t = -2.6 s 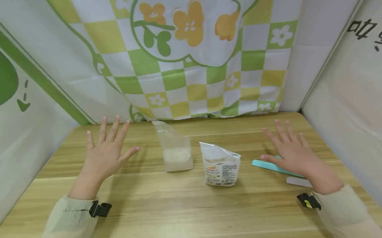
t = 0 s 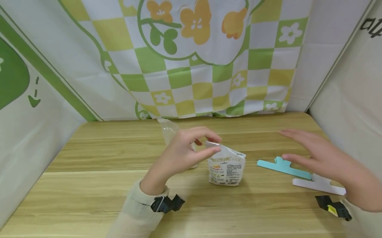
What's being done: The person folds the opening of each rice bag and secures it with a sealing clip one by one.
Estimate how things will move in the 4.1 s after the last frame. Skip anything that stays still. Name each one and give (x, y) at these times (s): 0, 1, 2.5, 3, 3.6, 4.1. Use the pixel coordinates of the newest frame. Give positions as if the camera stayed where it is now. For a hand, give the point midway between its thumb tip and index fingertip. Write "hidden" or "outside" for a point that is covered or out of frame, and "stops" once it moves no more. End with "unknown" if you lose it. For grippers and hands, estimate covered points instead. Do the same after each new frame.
right hand: (273, 143) (237, 152) (235, 150) stops

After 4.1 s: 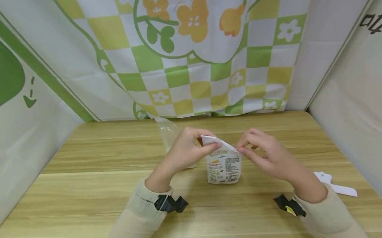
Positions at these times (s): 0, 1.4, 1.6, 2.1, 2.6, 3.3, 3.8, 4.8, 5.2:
right hand: (232, 150) (228, 151) (228, 150) (227, 150) (226, 148) (224, 149) stops

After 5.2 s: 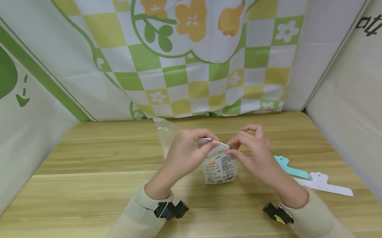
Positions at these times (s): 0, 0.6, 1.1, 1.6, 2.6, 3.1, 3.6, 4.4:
right hand: (221, 150) (226, 150) (224, 150) (230, 145) (279, 149) (295, 162) (303, 175) (305, 180)

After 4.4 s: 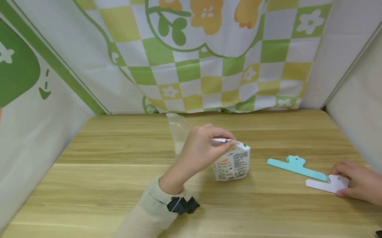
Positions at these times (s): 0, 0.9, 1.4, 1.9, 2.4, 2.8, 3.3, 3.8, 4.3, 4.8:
pale lilac sealing clip: (336, 186) (332, 185) (323, 177) (305, 165) (293, 158) (285, 153) (278, 150) (271, 152) (266, 152) (264, 150)
right hand: (323, 183) (318, 178) (308, 169) (294, 157) (285, 153) (278, 149) (273, 146) (267, 148) (263, 147) (260, 147)

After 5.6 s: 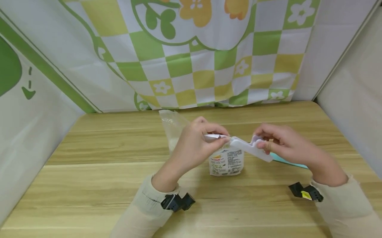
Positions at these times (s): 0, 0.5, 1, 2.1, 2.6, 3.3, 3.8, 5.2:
pale lilac sealing clip: (252, 147) (251, 145) (250, 144) (246, 142) (242, 141) (239, 140) (235, 140) (231, 137)
left hand: (223, 138) (219, 136) (209, 136) (212, 138) (213, 138) stops
right hand: (249, 142) (246, 141) (246, 140) (242, 138) (239, 137) (235, 136) (232, 137) (229, 134)

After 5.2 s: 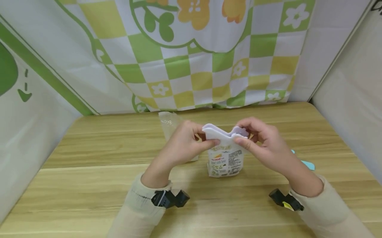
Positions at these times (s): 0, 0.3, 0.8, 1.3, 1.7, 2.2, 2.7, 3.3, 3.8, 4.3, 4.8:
white printed rice bag: (225, 157) (225, 157) (225, 158) (225, 158) (225, 158) (225, 157) (227, 154) (236, 147) (240, 139) (241, 131) (241, 126)
pale lilac sealing clip: (230, 138) (230, 137) (229, 140) (229, 140) (229, 140) (229, 140) (232, 136) (242, 128) (246, 119) (247, 110) (247, 106)
left hand: (212, 142) (213, 142) (209, 147) (210, 157) (208, 159) (209, 159) (211, 155) (220, 147) (224, 139) (224, 131) (224, 127)
right hand: (227, 135) (229, 136) (240, 139) (237, 153) (233, 159) (233, 157) (234, 153) (242, 144) (246, 139) (246, 133) (246, 128)

